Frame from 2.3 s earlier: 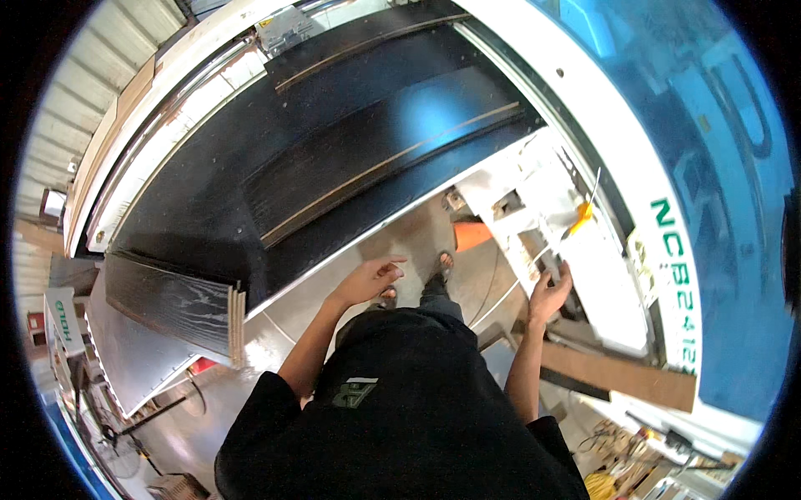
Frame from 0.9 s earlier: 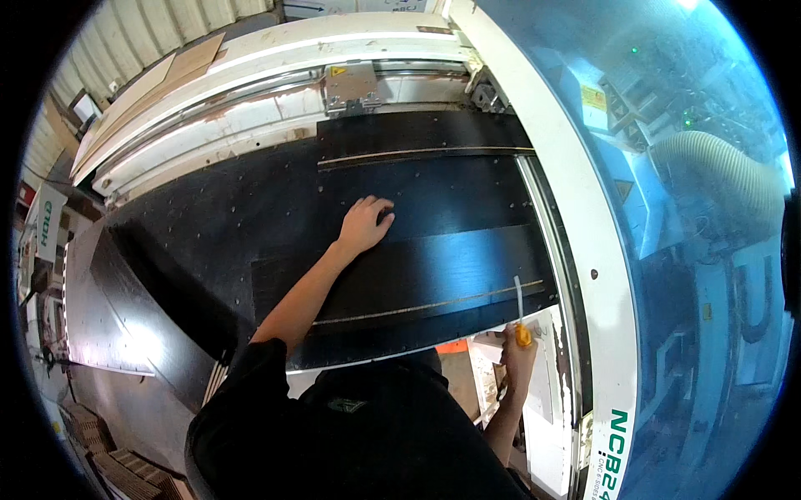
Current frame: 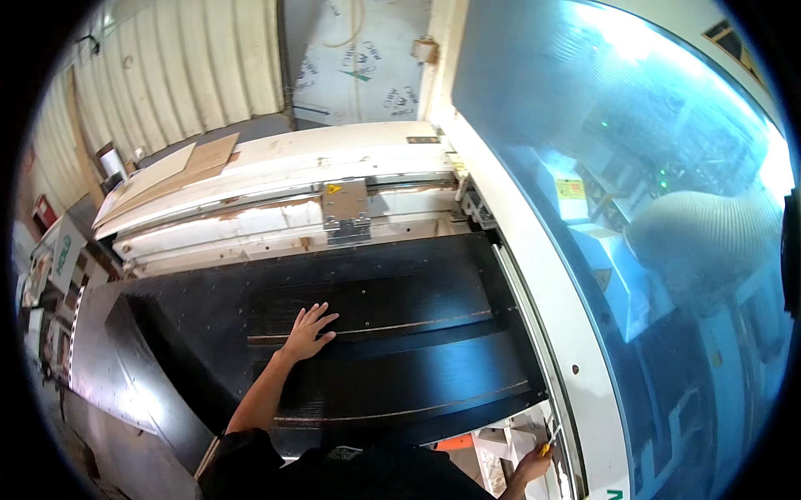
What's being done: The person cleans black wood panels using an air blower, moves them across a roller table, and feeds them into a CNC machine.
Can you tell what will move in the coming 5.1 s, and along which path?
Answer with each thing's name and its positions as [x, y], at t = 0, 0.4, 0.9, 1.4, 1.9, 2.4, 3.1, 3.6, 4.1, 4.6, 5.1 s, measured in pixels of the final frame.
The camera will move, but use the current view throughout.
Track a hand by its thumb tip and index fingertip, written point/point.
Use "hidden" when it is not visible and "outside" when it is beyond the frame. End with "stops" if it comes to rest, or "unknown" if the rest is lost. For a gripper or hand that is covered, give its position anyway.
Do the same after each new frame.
narrow black grooved panel: [373, 307] [347, 320] [333, 321] [285, 377] [190, 403] [156, 399] [149, 377] stops
narrow black grooved panel: [400, 382] [400, 382] [400, 382] [400, 382] [400, 382] [400, 382] [376, 385] [390, 317] [408, 255] stops
left hand: [335, 336]/[335, 315] [260, 343]/[231, 329] [241, 331]/[232, 330] [174, 382]/[170, 388] [185, 420]/[160, 419] [166, 409]/[146, 413] [157, 403]/[142, 404] [270, 341]/[258, 314] [334, 298]/[331, 279] [349, 289]/[343, 269] [355, 290]/[325, 266]
right hand: [540, 443]/[548, 445] [494, 348]/[502, 338] [459, 292]/[472, 294] [422, 321]/[436, 313] [305, 445]/[296, 442] [353, 403]/[345, 401] [411, 425]/[401, 408] [404, 333]/[397, 320] [444, 274]/[449, 261] [457, 270]/[483, 259] [455, 273]/[486, 254]

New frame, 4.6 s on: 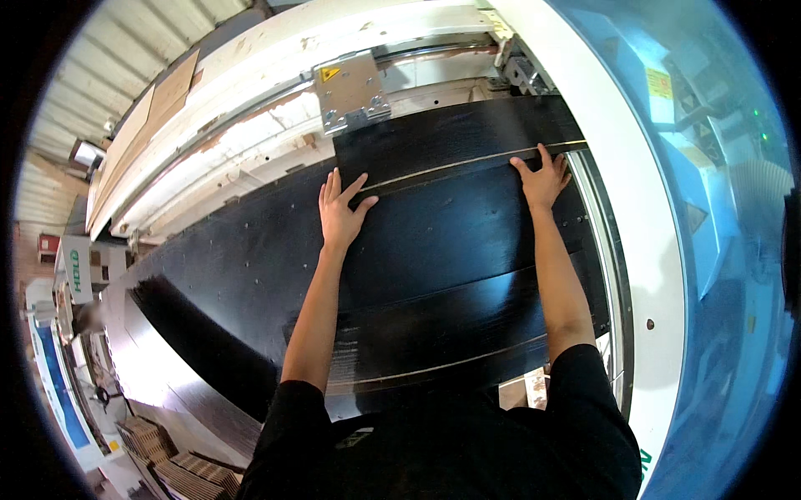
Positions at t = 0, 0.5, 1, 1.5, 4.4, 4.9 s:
narrow black grooved panel: [457, 141] [420, 153] [417, 151] [440, 149] hidden hidden
left hand: [376, 198]/[365, 173] [384, 197]/[341, 173] stops
right hand: [513, 160]/[543, 146] [510, 163]/[547, 140] [510, 164]/[547, 143] [508, 163]/[546, 142] [231, 427]/[234, 422] [172, 433]/[175, 433]

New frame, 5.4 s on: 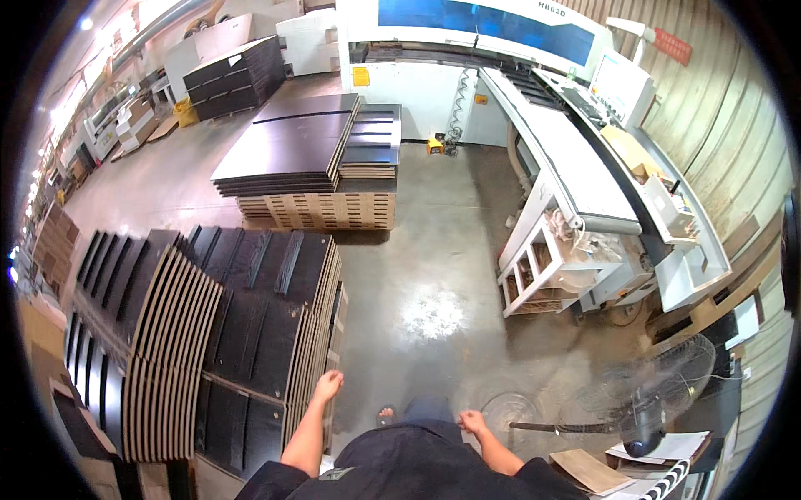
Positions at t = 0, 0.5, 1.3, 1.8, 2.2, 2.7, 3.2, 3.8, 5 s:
black air blow gun with coiled hose: [477, 39] [477, 39] [477, 39] [477, 39] [477, 39] [473, 42] [502, 76] stops
left hand: [342, 376]/[344, 379] [367, 313]/[365, 321] [402, 174]/[402, 178] [421, 153]/[421, 157] [443, 98]/[442, 101] [472, 48]/[467, 39] [497, 80]/[497, 82] stops
right hand: [459, 411]/[458, 416] [472, 333]/[470, 337] [472, 215]/[470, 221] [488, 192]/[487, 199] [486, 159]/[484, 164] [493, 100]/[494, 102] [511, 103]/[512, 104] [516, 105]/[516, 106] [531, 111]/[537, 110]

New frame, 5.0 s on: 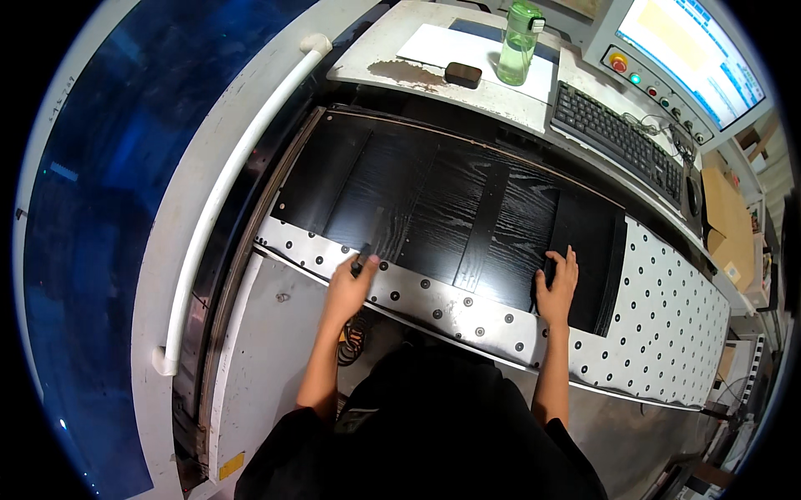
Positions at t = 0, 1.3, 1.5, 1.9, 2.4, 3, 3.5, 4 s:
black air blow gun with coiled hose: [360, 260] [382, 332] [354, 318] [389, 327] [428, 310] [346, 249] [142, 273] [180, 273]
wide black panel with cross strips: [448, 212] [436, 217] [440, 217] [445, 218] [459, 222] [468, 220] [464, 222] [460, 221]
left hand: [377, 260]/[367, 280] [397, 339]/[392, 350] [367, 320]/[367, 334] [400, 337]/[390, 348] [442, 329]/[425, 336] [367, 252]/[359, 269] [149, 257]/[154, 261] [260, 227]/[237, 217]

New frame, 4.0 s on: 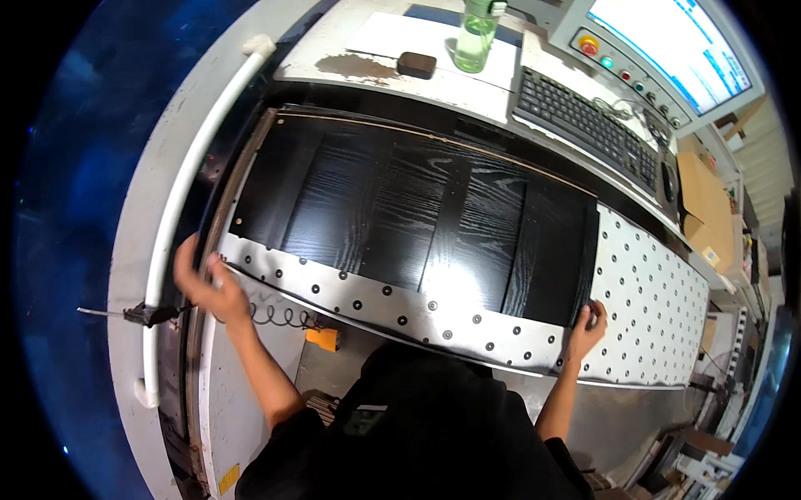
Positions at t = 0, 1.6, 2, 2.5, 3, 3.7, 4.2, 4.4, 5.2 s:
wide black panel with cross strips: [419, 219] [644, 352] [645, 349] [658, 343] hidden hidden hidden hidden hidden
left hand: [210, 255]/[186, 247] [637, 317]/[648, 294] [596, 335]/[607, 316] [522, 381]/[539, 363] [398, 435]/[387, 423] [464, 470]/[464, 467] outside outside outside
right hand: [585, 307]/[595, 303] [616, 460]/[609, 457] [612, 445]/[599, 446] [615, 440]/[612, 426] [464, 388]/[461, 384] [440, 342]/[440, 340] [422, 426]/[421, 416] [419, 424]/[418, 413] [399, 448]/[399, 438]

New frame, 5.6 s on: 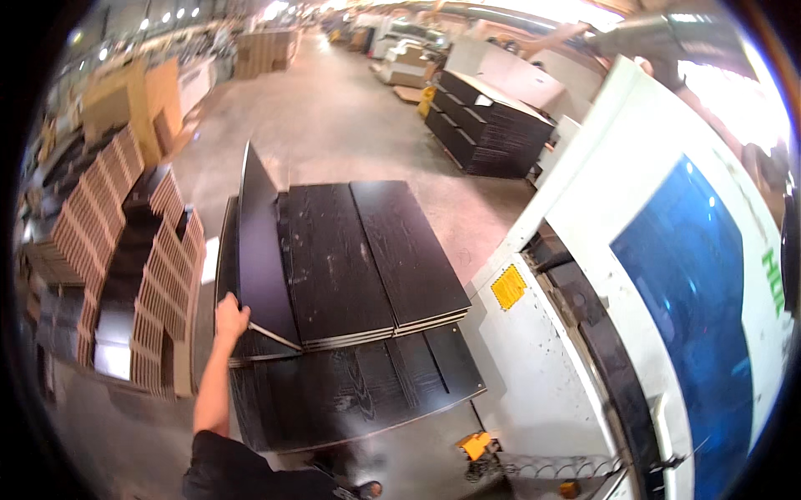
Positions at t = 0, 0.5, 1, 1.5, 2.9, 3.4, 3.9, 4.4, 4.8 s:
wide black panel with cross strips: [260, 250] [306, 224] [315, 263] [312, 266] [399, 424] outside hidden hidden hidden
left hand: [243, 309]/[233, 306] [322, 298]/[309, 281] [348, 333]/[336, 313] [273, 342]/[269, 348] [278, 372]/[283, 380] [351, 411]/[351, 423] outside outside outside/[604, 499]
right hand: [405, 485]/[406, 483] outside outside outside outside outside unknown

